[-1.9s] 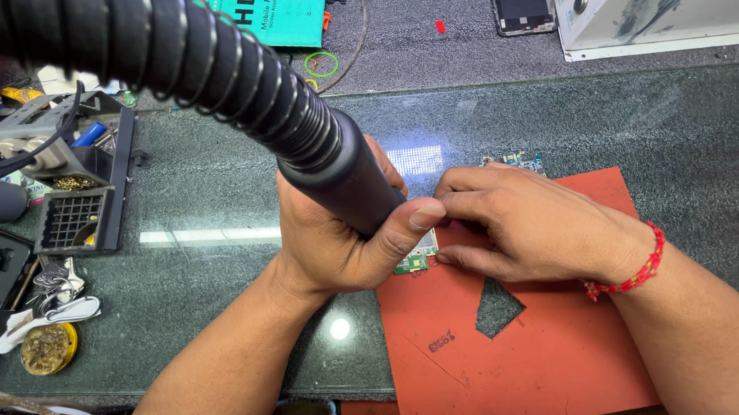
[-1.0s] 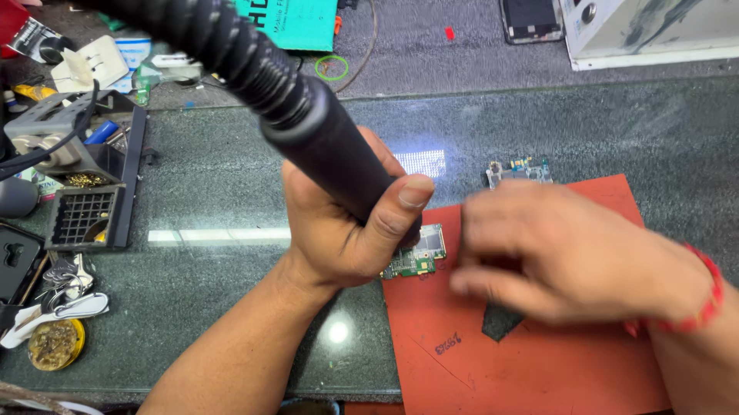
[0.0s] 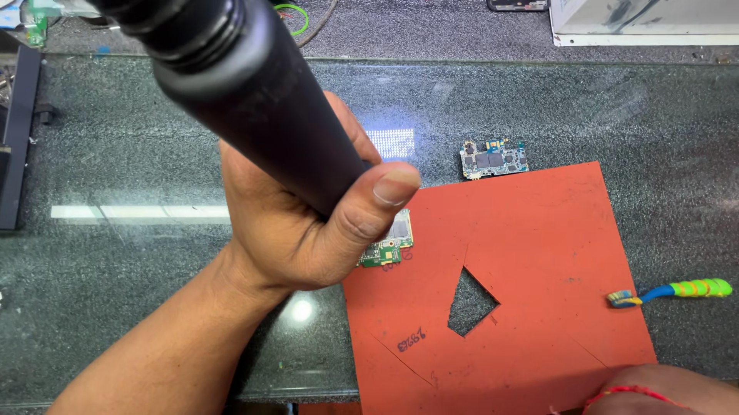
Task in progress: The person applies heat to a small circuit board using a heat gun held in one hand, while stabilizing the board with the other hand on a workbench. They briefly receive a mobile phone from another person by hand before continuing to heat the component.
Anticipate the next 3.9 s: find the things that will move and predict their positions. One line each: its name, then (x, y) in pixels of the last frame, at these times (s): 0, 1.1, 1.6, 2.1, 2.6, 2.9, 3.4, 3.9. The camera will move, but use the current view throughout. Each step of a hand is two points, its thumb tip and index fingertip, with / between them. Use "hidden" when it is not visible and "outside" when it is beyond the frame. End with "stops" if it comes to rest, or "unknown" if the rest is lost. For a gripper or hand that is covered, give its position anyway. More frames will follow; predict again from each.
black heat gun with ribbed hose: (277, 121) (304, 136) (318, 148) (322, 146) (332, 151) (336, 153) (342, 164) (345, 159)
small green and silver circuit board: (386, 240) (408, 248) (412, 249) (410, 247) (410, 248) (409, 249) (416, 243) (414, 242)
left hand: (411, 181)/(359, 205) (408, 169)/(372, 198) (426, 185)/(382, 203) (430, 184)/(382, 201) (433, 190)/(384, 207) (434, 191)/(386, 204) (445, 206)/(386, 214) (441, 204)/(387, 211)
right hand: (565, 299)/(597, 284) (452, 250)/(436, 213) (429, 281)/(401, 218) (426, 278)/(393, 215) (428, 279)/(409, 221) (429, 277)/(410, 220) (420, 265)/(409, 218) (416, 269)/(406, 215)

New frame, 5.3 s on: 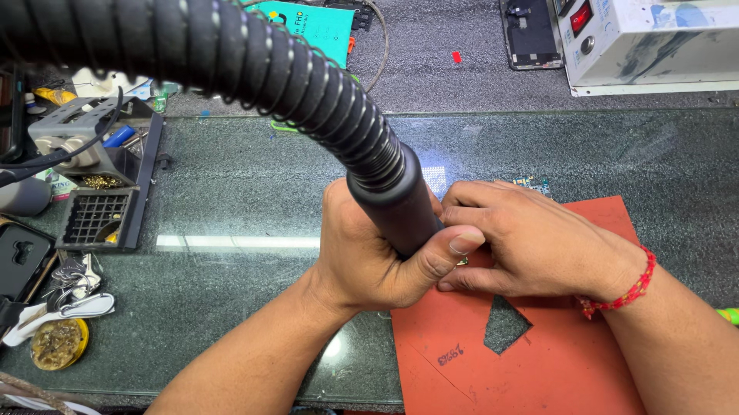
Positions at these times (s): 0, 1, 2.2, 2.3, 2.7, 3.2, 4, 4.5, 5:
black heat gun with ribbed hose: (398, 205) (392, 196) (396, 204) (389, 200) (393, 201) (386, 197) (392, 200) (396, 198) (388, 193)
small green and silver circuit board: (461, 262) (448, 263) (458, 261) (452, 265) (453, 263) (445, 265) (440, 271) stops
left hand: (478, 241)/(428, 245) (478, 229)/(428, 220) (481, 241)/(435, 225) (479, 241)/(433, 225) (479, 241)/(436, 224) (477, 238)/(428, 214) (479, 241)/(435, 224) (482, 237)/(436, 214) (485, 235)/(432, 221)
right hand: (449, 283)/(438, 236) (451, 286)/(435, 241) (451, 283)/(447, 240) (450, 284)/(441, 240) (450, 283)/(443, 242) (457, 284)/(443, 230) (459, 263)/(449, 233) stops

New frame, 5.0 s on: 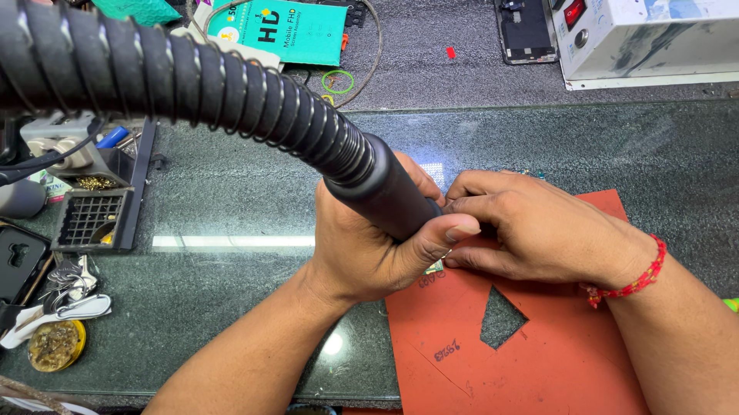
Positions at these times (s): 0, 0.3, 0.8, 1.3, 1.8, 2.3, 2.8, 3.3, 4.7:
black heat gun with ribbed hose: (382, 190) (396, 204) (357, 181) (371, 180) (369, 179) (346, 160) (364, 165) (354, 161) (354, 154)
small green and silver circuit board: (434, 265) (439, 267) (420, 259) (425, 258) (424, 258) (424, 252) stops
left hand: (479, 230)/(427, 218) (482, 246)/(431, 221) (436, 205)/(414, 204) (461, 215)/(419, 217) (462, 214)/(420, 213) (429, 183)/(404, 199) (450, 195)/(416, 210) (446, 193)/(404, 209) (434, 176)/(398, 204)

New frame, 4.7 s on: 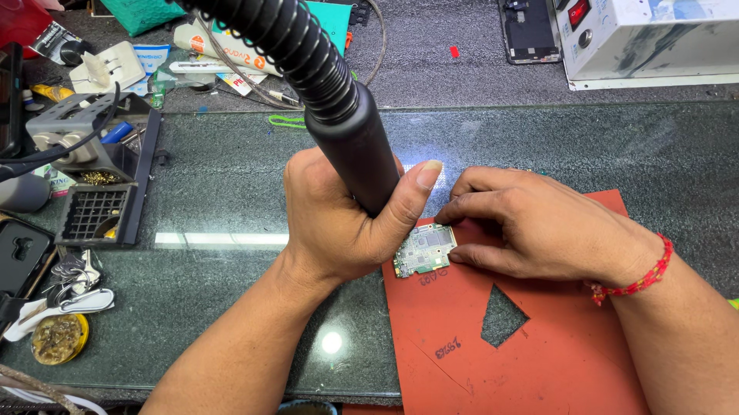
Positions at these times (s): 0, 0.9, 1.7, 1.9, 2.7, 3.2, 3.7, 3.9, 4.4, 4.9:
black heat gun with ribbed hose: (357, 152) (370, 160) (373, 182) (388, 187) (382, 188) (380, 193) (387, 196) (389, 199) (390, 197) (375, 164)
small green and silver circuit board: (425, 250) (428, 252) (437, 256) (441, 259) (440, 259) (442, 262) (444, 267) (444, 264) (443, 257) (443, 251)
left hand: (436, 174)/(400, 202) (447, 189)/(410, 215) (452, 205)/(418, 230) (463, 211)/(420, 233) (462, 212)/(417, 240) (464, 218)/(420, 237) (471, 217)/(427, 229) (472, 220)/(429, 223) (472, 222)/(436, 231) (460, 194)/(427, 222)
right hand: (460, 254)/(435, 221) (459, 256)/(443, 223) (460, 255)/(442, 219) (459, 255)/(444, 222) (458, 254)/(445, 221) (459, 255)/(450, 224) (456, 255)/(447, 226) (458, 256)/(456, 231) (462, 256)/(458, 230) (461, 258)/(450, 226)

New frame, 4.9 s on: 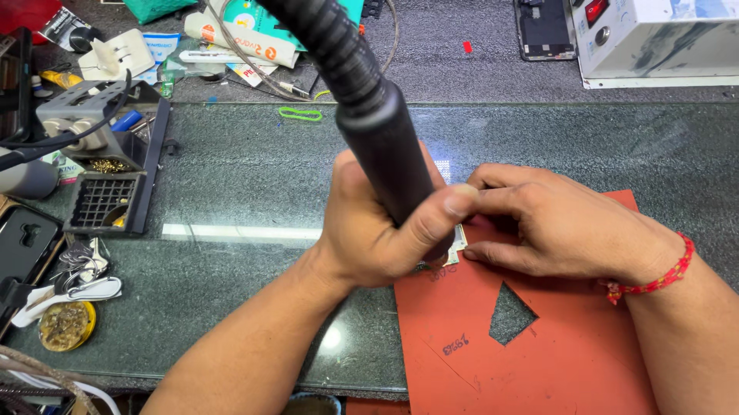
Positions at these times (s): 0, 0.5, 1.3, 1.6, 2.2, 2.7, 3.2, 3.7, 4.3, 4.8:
black heat gun with ribbed hose: (390, 156) (375, 135) (369, 119) (364, 113) (374, 137) (362, 134) (375, 145) (369, 156) (383, 162) (390, 169)
small green and silver circuit board: (451, 246) (432, 245) (431, 244) (430, 243) (430, 244) (429, 244) (429, 245) (428, 247) (430, 248) (437, 255)
left hand: (478, 187)/(441, 216) (455, 167)/(413, 197) (443, 148)/(392, 182) (437, 140)/(391, 183) (454, 158)/(413, 194) (445, 154)/(415, 195) (462, 167)/(419, 202) (454, 188)/(424, 181) (468, 194)/(437, 183) (481, 211)/(443, 200)
right hand: (470, 253)/(459, 221) (477, 250)/(455, 221) (475, 247)/(455, 219) (475, 248)/(455, 220) (469, 252)/(445, 216) (467, 251)/(444, 216) (468, 254)/(446, 216) (470, 256)/(452, 212) (459, 257)/(451, 210) (464, 255)/(456, 214)

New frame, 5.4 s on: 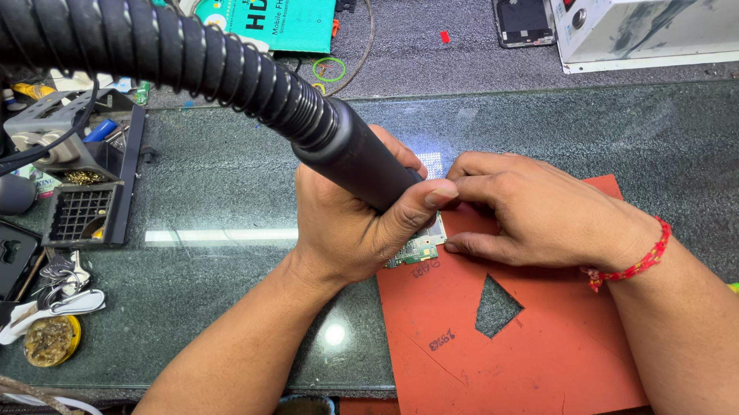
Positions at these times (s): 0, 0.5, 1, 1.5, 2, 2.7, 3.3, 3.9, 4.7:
black heat gun with ribbed hose: (358, 157) (373, 170) (382, 183) (368, 170) (354, 163) (365, 169) (349, 157) (361, 162) (362, 166)
left hand: (454, 196)/(414, 187) (466, 213)/(421, 209) (476, 223)/(428, 204) (459, 200)/(400, 223) (449, 194)/(405, 200) (463, 203)/(414, 190) (441, 180)/(400, 197) (444, 190)/(408, 217) (448, 190)/(411, 210)

